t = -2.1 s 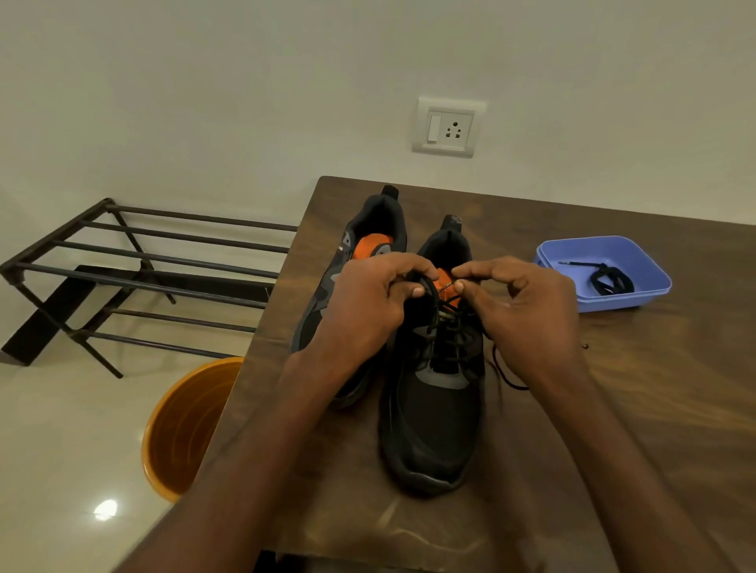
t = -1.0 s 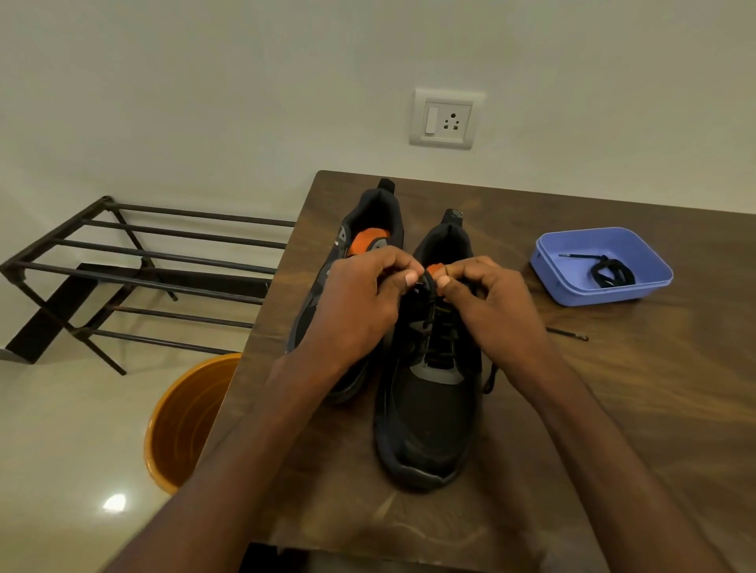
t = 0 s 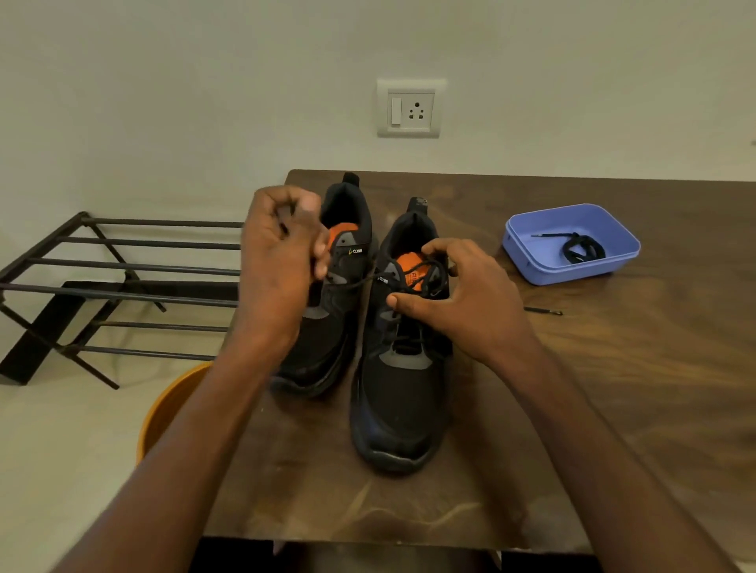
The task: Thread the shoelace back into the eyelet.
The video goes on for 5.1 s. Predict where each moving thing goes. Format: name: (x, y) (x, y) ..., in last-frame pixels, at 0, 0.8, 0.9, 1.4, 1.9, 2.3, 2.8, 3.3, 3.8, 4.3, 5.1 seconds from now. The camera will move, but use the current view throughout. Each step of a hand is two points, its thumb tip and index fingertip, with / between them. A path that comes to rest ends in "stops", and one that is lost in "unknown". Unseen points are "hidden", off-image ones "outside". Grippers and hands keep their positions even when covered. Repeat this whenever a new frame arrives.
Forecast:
black shoelace: (399, 284) (399, 293) (408, 295) (409, 295) (411, 295) (399, 295) (403, 293) (392, 292) (416, 259) (414, 280) (428, 266)
left hand: (310, 195)/(316, 203) (344, 237)/(346, 228) (356, 250)/(359, 237) (383, 273)/(384, 268) (383, 275)/(385, 272) (374, 232)/(391, 281) (362, 261)/(371, 269) (374, 253)/(374, 259) (412, 283)/(418, 228) (410, 258)/(414, 244) (382, 237)/(393, 249)
right hand: (393, 296)/(419, 253) (395, 292)/(417, 255) (429, 267)/(436, 247) (449, 270)/(451, 269) (459, 259)/(456, 262) (407, 301)/(399, 275) (464, 271)/(450, 263) (412, 287)/(409, 272) (458, 218)/(453, 197) (430, 252)/(417, 253) (555, 174)/(523, 236)

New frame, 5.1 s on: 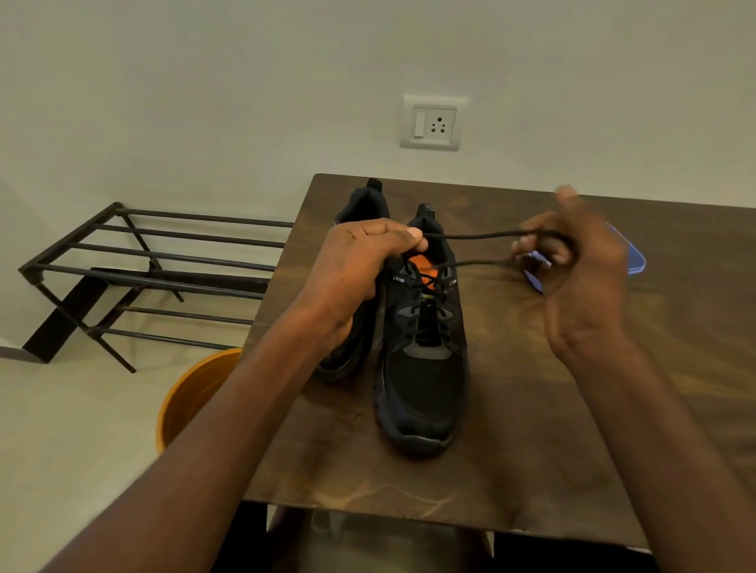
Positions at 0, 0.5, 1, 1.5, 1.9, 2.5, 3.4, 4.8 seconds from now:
black shoelace: (449, 265) (435, 278) (436, 277) (434, 280) (435, 278) (434, 268) (437, 276) (431, 277)
left hand: (408, 237)/(417, 249) (417, 245)/(425, 255) (378, 256)/(376, 267) (398, 265)/(397, 273) (406, 247)/(402, 259) (414, 251)/(436, 239) (437, 261)/(427, 255) (384, 248)/(382, 257)
right hand: (567, 189)/(536, 242) (448, 253)/(446, 251) (505, 265)/(484, 260) (466, 278)/(461, 281) (470, 242)/(460, 265) (448, 259)/(429, 245) (458, 242)/(440, 257) (492, 275)/(483, 278)

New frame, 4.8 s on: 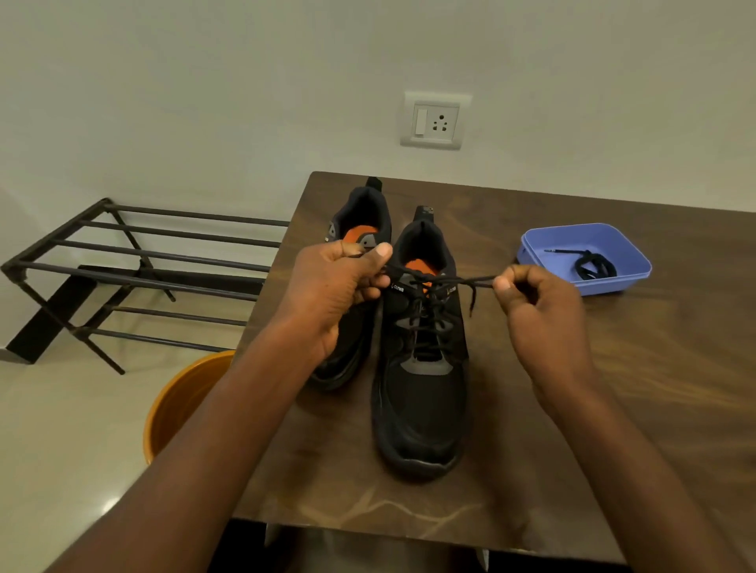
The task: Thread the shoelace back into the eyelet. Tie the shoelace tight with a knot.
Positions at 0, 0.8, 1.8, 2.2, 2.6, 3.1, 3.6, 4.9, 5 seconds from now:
black sneaker with orange insole: (423, 350) (433, 338) (457, 315) stops
black sneaker with orange insole: (348, 287) (348, 291) (369, 310) stops
black shoelace: (435, 282) (462, 266) stops
black shoelace: (593, 266) (593, 266) (582, 251) (577, 249) (586, 209) (436, 306) (456, 336) (511, 296) (526, 306)
left hand: (385, 251)/(382, 261) (378, 314)/(326, 265) (520, 324)/(506, 269) (526, 320)/(510, 266) (494, 237)/(472, 202) (358, 225)/(389, 212) (427, 329)/(457, 272) (382, 277)/(390, 280) (382, 283)/(389, 279)
right hand: (498, 280)/(488, 283) (417, 313)/(454, 255) (603, 257)/(604, 258) (584, 271)/(593, 261) (599, 199)/(600, 185) (456, 280)/(443, 276) (466, 295)/(452, 293) (437, 296)/(428, 273) (421, 307)/(413, 278)

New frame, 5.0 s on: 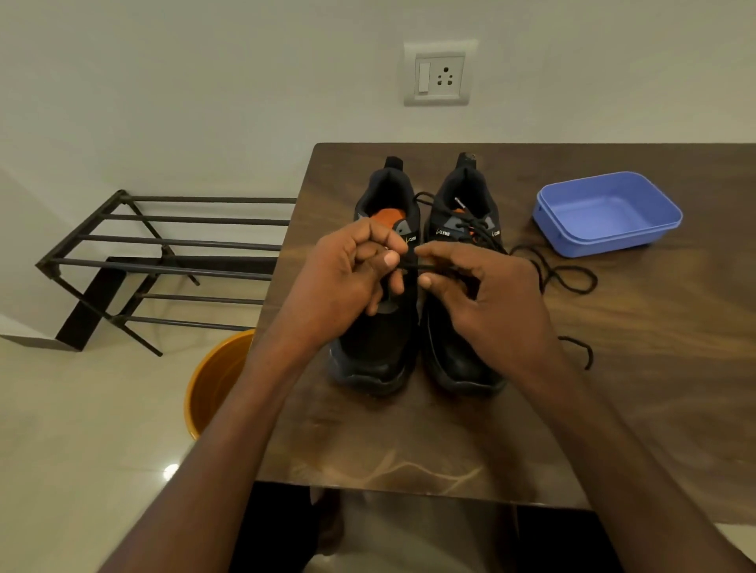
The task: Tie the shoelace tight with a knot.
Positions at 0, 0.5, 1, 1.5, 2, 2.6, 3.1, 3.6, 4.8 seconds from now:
black shoelace: (537, 268) (531, 281) (528, 284) (525, 290) (521, 292) (514, 292) (386, 249) (507, 296) (512, 293)
left hand: (389, 254)/(396, 251) (386, 281)/(388, 287) (385, 289)/(385, 292) (384, 291)/(392, 290) (384, 285)/(386, 291) (358, 235)/(366, 241) (376, 272)/(352, 239) (362, 261)/(346, 279) (345, 288)/(343, 282)
right hand: (430, 276)/(420, 247) (420, 280)/(409, 268) (406, 291)/(403, 279) (409, 288)/(404, 277) (380, 307)/(390, 248) (383, 267)/(374, 261) (424, 171)/(390, 198) (378, 277)/(368, 265) (371, 283)/(369, 282)

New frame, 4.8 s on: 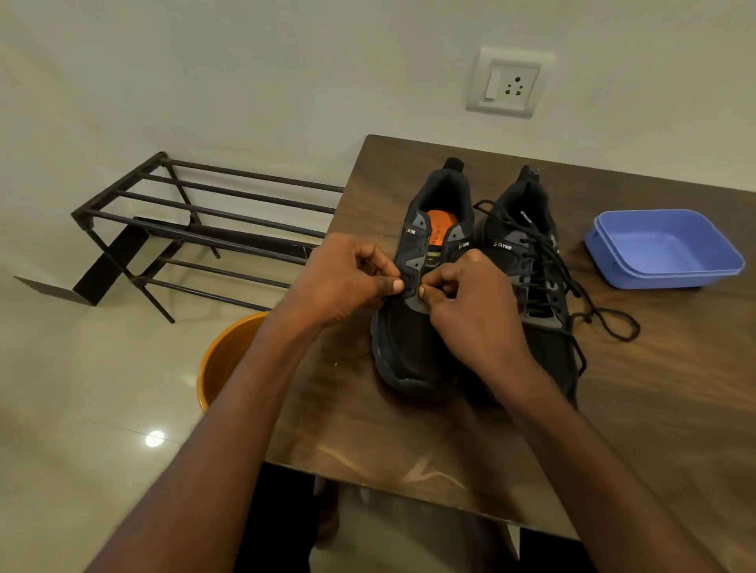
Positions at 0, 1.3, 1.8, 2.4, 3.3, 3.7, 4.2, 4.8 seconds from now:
black shoelace: (575, 317) (401, 263) (412, 256) (414, 269) (411, 254) (359, 275) (423, 304) (429, 298)
left hand: (397, 285)/(396, 279) (358, 158)/(366, 170) (387, 179)/(387, 192) (407, 239)/(407, 244) (404, 228)/(406, 236) (355, 227)/(354, 212) (421, 270)/(415, 229) (431, 264)/(405, 294)
right hand: (424, 284)/(421, 283) (415, 321)/(433, 241) (420, 316)/(437, 238) (419, 315)/(438, 237) (419, 317)/(438, 240) (419, 316)/(440, 235) (418, 316)/(457, 257) (436, 294)/(462, 316)

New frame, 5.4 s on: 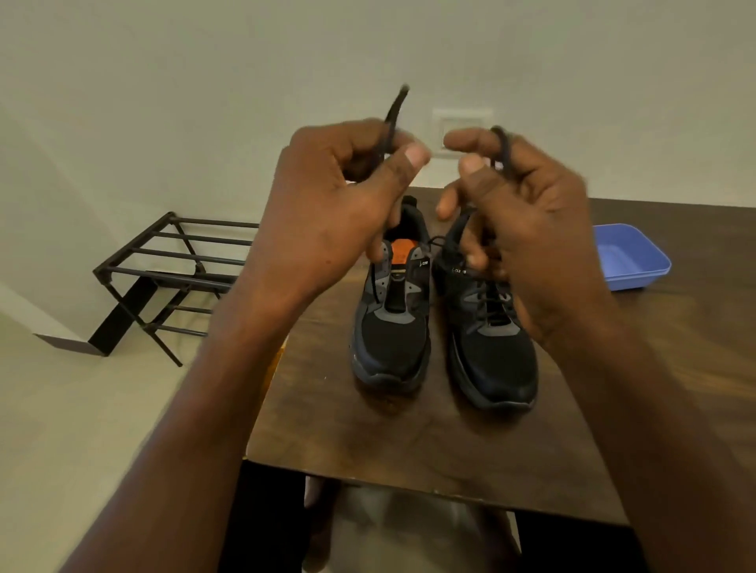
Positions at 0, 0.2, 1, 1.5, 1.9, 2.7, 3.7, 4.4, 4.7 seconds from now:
black shoelace: (408, 242) (383, 235) (373, 300) (428, 265) (399, 285) (392, 293) (384, 299) stops
left hand: (408, 149)/(418, 151) (386, 214)/(381, 219) (377, 264)/(346, 252) (409, 266)/(418, 287) (397, 266)/(396, 289) (394, 298)/(374, 291) (373, 297)/(375, 291) (374, 298)/(376, 283) (378, 290)/(379, 288)
right hand: (474, 162)/(452, 150) (414, 272)/(408, 265) (430, 245)/(422, 266) (508, 216)/(478, 232) (427, 249)/(439, 223) (402, 287)/(398, 275) (392, 295)/(387, 294) (393, 291)/(392, 281) (396, 297)/(387, 291)

